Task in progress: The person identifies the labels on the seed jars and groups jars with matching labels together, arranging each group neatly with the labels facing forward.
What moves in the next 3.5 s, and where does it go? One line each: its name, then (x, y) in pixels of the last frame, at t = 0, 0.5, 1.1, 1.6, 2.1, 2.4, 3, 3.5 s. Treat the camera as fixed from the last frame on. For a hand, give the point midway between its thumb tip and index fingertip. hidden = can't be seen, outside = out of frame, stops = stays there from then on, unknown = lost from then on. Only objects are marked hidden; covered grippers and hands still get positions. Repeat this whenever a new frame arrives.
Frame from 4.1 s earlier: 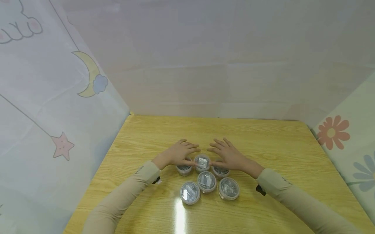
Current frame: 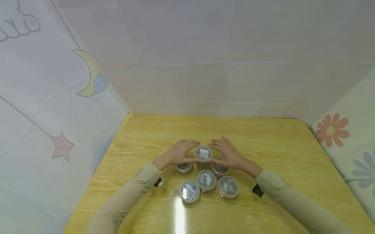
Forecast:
clear seed jar with red label: (203, 155) (205, 154) (205, 152) (205, 150) (205, 149) (205, 149) (206, 147) (207, 145)
left hand: (204, 153) (206, 153) (206, 150) (207, 150) (207, 148) (207, 148) (208, 147) (209, 144)
right hand: (211, 155) (213, 153) (213, 151) (214, 150) (213, 149) (214, 148) (214, 146) (215, 144)

